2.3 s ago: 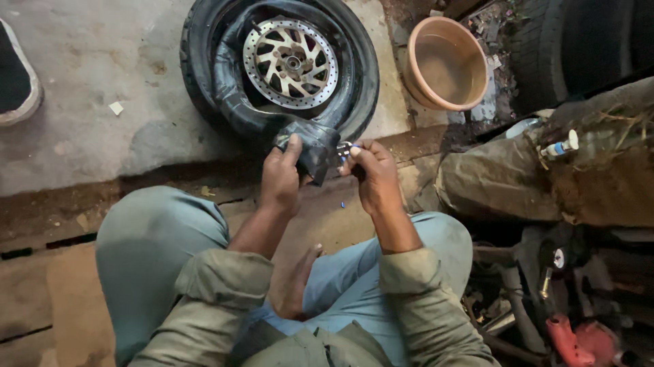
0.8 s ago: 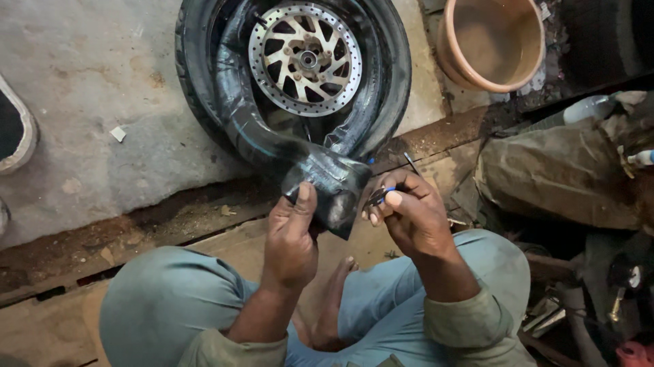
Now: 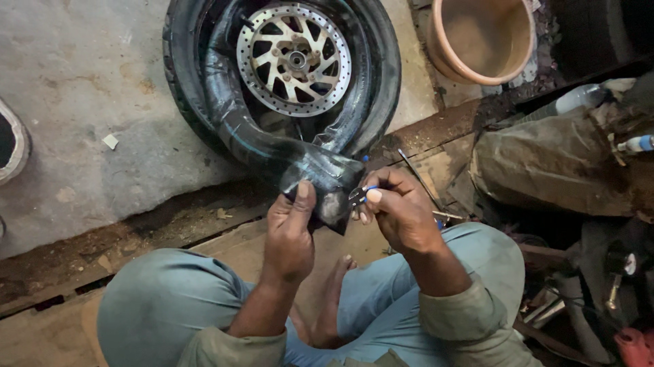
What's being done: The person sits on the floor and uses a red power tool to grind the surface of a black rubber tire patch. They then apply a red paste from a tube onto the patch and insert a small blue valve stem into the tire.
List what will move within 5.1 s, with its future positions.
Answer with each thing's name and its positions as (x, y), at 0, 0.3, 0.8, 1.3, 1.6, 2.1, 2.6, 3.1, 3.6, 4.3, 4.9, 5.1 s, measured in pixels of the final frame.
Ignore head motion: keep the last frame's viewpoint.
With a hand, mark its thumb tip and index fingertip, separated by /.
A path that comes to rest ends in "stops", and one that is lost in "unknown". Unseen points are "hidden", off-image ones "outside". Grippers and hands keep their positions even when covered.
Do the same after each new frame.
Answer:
black rubber inner tube: (307, 168) (309, 170) (300, 173) (297, 175) (296, 178) (296, 180) (298, 182) (295, 177) stops
small black tire patch with blue backing: (359, 195) (356, 200) (343, 206) (335, 207) (337, 208) (334, 205) (335, 207) (332, 206) stops
left hand: (304, 184)/(323, 195) (306, 185)/(325, 197) (305, 189)/(323, 195) (302, 191)/(321, 202) (313, 200)/(326, 199) (332, 216)/(327, 206) (325, 211)/(326, 208) (313, 198)/(321, 202) (302, 191)/(317, 195) (322, 207)/(324, 204) (299, 187)/(316, 196) (298, 188)/(317, 194)
right hand: (376, 194)/(369, 189) (371, 198)/(366, 195) (356, 207)/(355, 202) (350, 208)/(349, 204) (349, 209)/(350, 206) (345, 208)/(345, 207) (344, 208)/(345, 208) (341, 209)/(342, 208) stops

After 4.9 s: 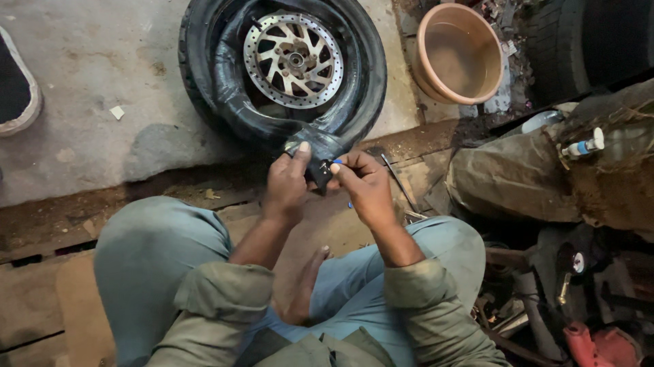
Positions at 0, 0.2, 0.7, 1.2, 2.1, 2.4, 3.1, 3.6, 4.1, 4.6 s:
black rubber inner tube: (298, 136) (299, 135) (298, 135) (293, 134) (293, 131) (294, 134) (296, 126) (307, 122) (321, 141) (314, 148)
small black tire patch with blue backing: (327, 166) (328, 167) (329, 167) (342, 159) (411, 134) (390, 142) (387, 139) (389, 131) (357, 123) (352, 131)
left hand: (303, 146)/(317, 156) (303, 145)/(318, 154) (300, 145)/(317, 152) (289, 142)/(307, 149) (283, 138)/(302, 136) (284, 137)/(306, 136) (287, 133)/(310, 136) (295, 131)/(320, 136) (316, 148)/(332, 144) (306, 152)/(320, 144)
right hand: (336, 166)/(335, 168) (338, 166)/(337, 166) (339, 166)/(338, 166) (351, 164)/(350, 163) (419, 141)/(420, 142) (399, 149)/(401, 143) (395, 146)/(395, 143) (398, 134)/(398, 131) (363, 128)/(366, 125) (357, 137)/(360, 135)

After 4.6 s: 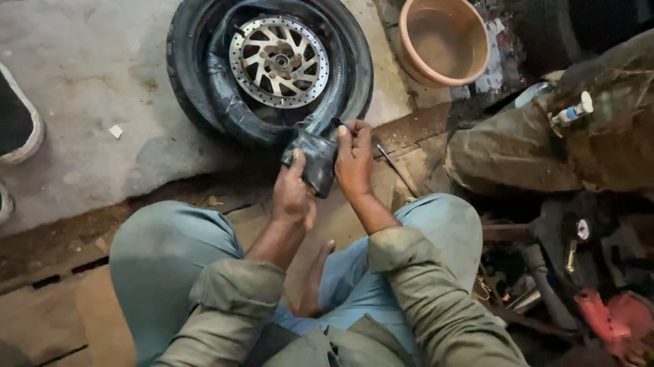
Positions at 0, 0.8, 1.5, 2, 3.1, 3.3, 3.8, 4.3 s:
black rubber inner tube: (302, 144) (296, 144) (287, 142) stops
small black tire patch with blue backing: (338, 123) (330, 128) (330, 159) (324, 160) (318, 164) stops
left hand: (295, 149)/(308, 139) (294, 151)/(305, 146) (293, 149)/(307, 151) (295, 151)/(307, 152) (298, 155)/(309, 155) (308, 168)/(311, 162) (312, 171)/(309, 164) (306, 168)/(309, 165)
right hand: (343, 128)/(346, 126) (335, 133)/(341, 132) (341, 153)/(338, 152) (332, 158)/(331, 156) (328, 162)/(327, 160) (326, 163)/(326, 160) (322, 166)/(321, 163) (322, 165)/(322, 163)

